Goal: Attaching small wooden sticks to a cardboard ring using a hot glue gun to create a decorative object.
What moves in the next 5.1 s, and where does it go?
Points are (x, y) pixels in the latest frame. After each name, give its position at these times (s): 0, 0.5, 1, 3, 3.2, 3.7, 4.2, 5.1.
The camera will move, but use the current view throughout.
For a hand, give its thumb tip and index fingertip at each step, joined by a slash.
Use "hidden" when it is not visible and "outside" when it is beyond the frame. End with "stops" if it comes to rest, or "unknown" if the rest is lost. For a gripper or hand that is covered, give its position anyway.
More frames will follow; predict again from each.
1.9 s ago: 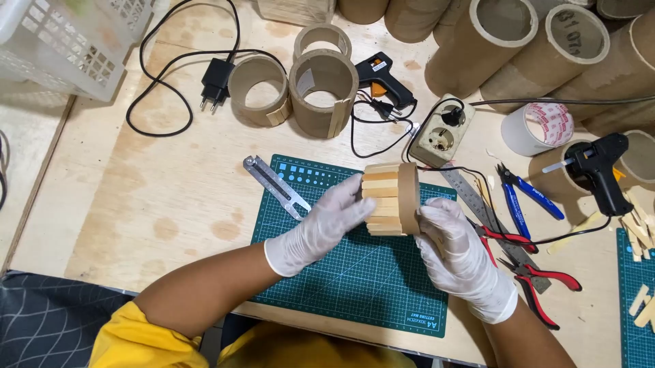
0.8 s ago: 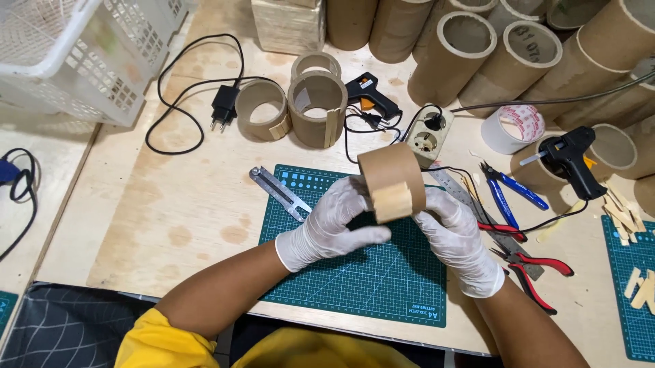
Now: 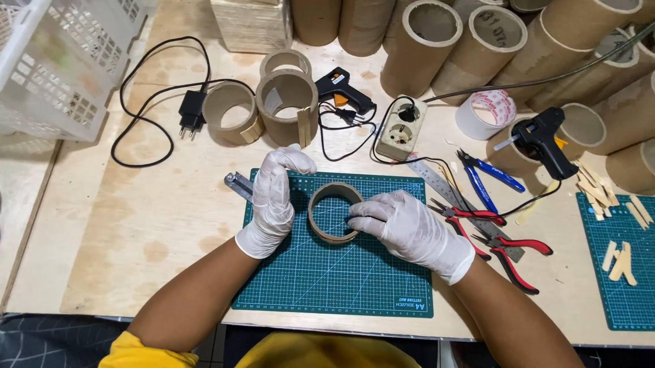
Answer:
cardboard ring partly covered with wooden sticks: (336, 213) (334, 213) (334, 213) (334, 213) (334, 213) (334, 213) (339, 209) (324, 187)
bunch of short wooden sticks: hidden outside outside outside outside outside (388, 232) (368, 233)
left hand: (273, 169)/(305, 169) (295, 182)/(316, 177) (294, 176)/(315, 173) (295, 175)/(318, 180) (297, 176)/(319, 180) (295, 175)/(319, 179) (333, 245)/(338, 209) (309, 207)/(309, 200)
right hand: (364, 223)/(353, 224) (469, 236)/(436, 228) outside outside outside outside (385, 245)/(376, 233) (424, 244)/(418, 223)

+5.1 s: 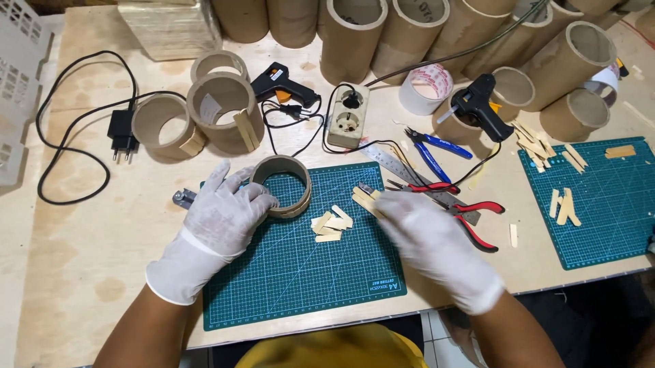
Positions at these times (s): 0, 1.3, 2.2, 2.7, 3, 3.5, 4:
black hot glue gun with glue stick: (480, 105) (480, 105) (480, 105) (476, 100) (473, 100) (490, 86) (409, 205)
single short wooden stick: hidden (343, 210) (327, 222) (323, 226) (322, 227) (321, 226) (316, 219)
left hand: (269, 210)/(267, 203) (321, 226)/(340, 225) (330, 225)/(328, 202) (320, 233)/(320, 218) (317, 233)/(317, 218) (317, 233)/(314, 219) (310, 227)/(310, 210)
right hand: (386, 225)/(378, 205) (357, 207)/(349, 200) (345, 228)/(337, 221) (481, 120)/(503, 86) (473, 115)/(489, 93) (493, 109)/(488, 94) (415, 226)/(394, 194)

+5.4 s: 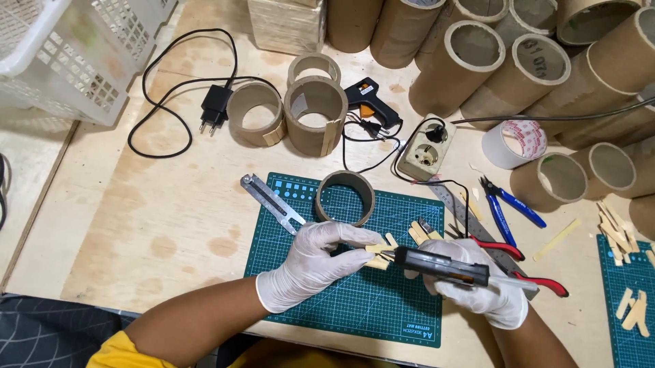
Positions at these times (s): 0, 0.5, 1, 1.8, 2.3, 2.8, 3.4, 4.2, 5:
black hot glue gun with glue stick: (442, 266) (450, 259) (456, 271) (476, 262) (456, 297) (464, 275) (449, 272) stops
right hand: (435, 287)/(410, 274) (441, 273)/(420, 275) (444, 289)/(441, 288) (498, 286)/(455, 280) (443, 291)/(439, 270) (456, 292)/(445, 273) (441, 287)/(442, 268) (440, 288)/(443, 273) (442, 288)/(445, 278)

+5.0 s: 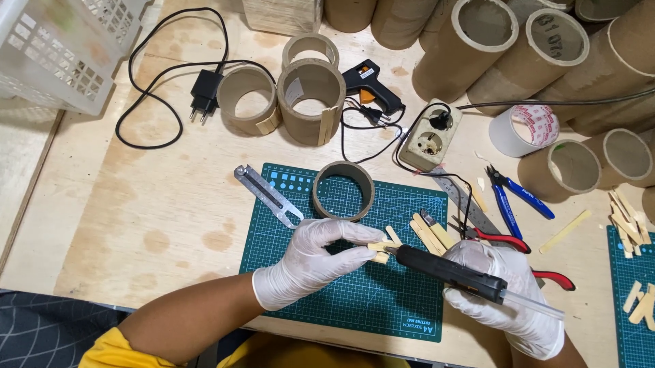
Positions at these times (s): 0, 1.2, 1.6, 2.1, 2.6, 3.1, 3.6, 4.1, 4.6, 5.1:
cardboard ring partly covered with wooden sticks: (343, 191) (343, 191) (343, 191) (343, 191) (343, 191) (343, 191) (346, 188) (384, 219) (383, 225) (388, 233)
black hot glue gun with glue stick: (450, 272) (457, 275) (588, 184) (592, 171) stops
single short wooden stick: (382, 246) (380, 242) (380, 241) (381, 244) (385, 255) (403, 247) (457, 300) (430, 261) (413, 277) (422, 244)
left hand: (373, 254)/(376, 236) (370, 250)/(371, 232) (370, 248)/(370, 230) (370, 252)/(371, 232) (374, 263)/(376, 243) (383, 266)/(387, 219) (364, 222)/(362, 203) (385, 262)/(393, 207) (374, 243)/(387, 206) (355, 239)/(370, 213)
right hand: (444, 286)/(446, 275) (453, 285)/(458, 265) (588, 222)/(585, 188) (582, 194)/(612, 166) (404, 262)/(414, 255) (421, 247)/(423, 243) (455, 290)/(458, 291) (441, 266)/(443, 260) (428, 264)/(427, 264) (436, 248)/(432, 250)

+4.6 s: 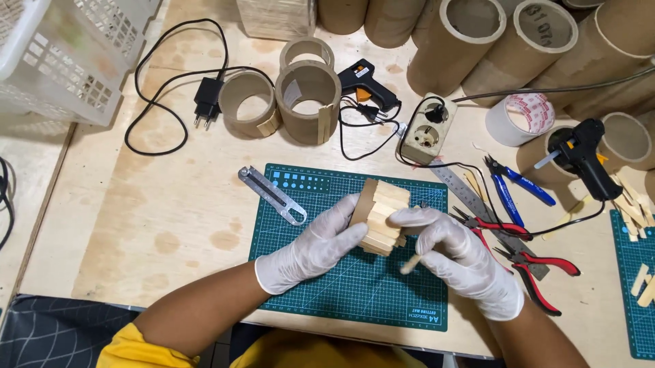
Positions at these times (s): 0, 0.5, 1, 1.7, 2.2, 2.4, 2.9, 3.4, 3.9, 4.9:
cardboard ring partly covered with wooden sticks: (380, 217) (385, 224) (362, 254) (371, 196) (370, 207) (375, 218) (376, 220) (371, 217) (375, 216) (377, 219)
single short wooden stick: (410, 265) (417, 232) (417, 260) (412, 247) (403, 258) (434, 285) (410, 281) (397, 250) (392, 247) (395, 245)
left hand: (372, 234)/(383, 198) (355, 233)/(368, 207) (352, 215)/(369, 227) (386, 238)/(392, 203) (370, 241)/(377, 201) (369, 249)/(379, 203) (372, 257)/(382, 208) (380, 258)/(387, 218) (381, 262)/(389, 217) (381, 259)/(385, 226)
right hand: (424, 251)/(423, 251) (431, 235)/(427, 238) (425, 256)/(421, 260) (420, 240)/(417, 240) (420, 253)/(417, 256) (445, 268)/(449, 277) (436, 274)/(430, 273) (419, 242)/(415, 247) (411, 242)/(408, 240) (415, 237)/(413, 243)

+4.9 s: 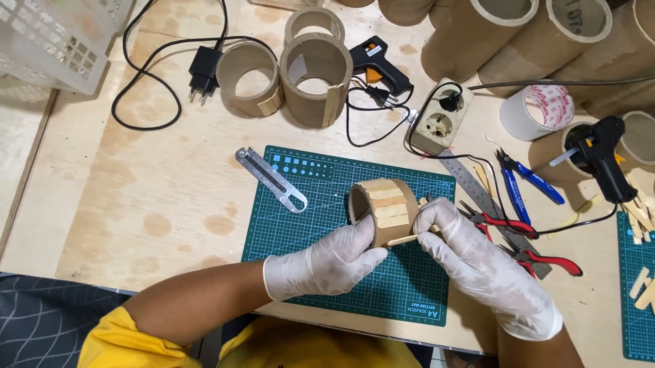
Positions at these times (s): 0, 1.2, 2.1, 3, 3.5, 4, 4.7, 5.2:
single short wooden stick: (402, 240) (407, 252) (396, 235) (392, 234) (389, 229) (386, 226) stops
left hand: (384, 253)/(391, 218) (378, 255)/(385, 244) (381, 242)/(395, 227) (373, 231)/(400, 220) (361, 227)/(394, 222) (377, 236)/(395, 217) (373, 239)/(386, 226) (368, 238)/(389, 219)
right hand: (424, 234)/(422, 240) (429, 243)/(421, 245) (420, 234)/(417, 229) (415, 230)/(415, 223) (412, 225)/(419, 222) (430, 220)/(423, 210) (404, 232)/(393, 224) (402, 228)/(391, 221)

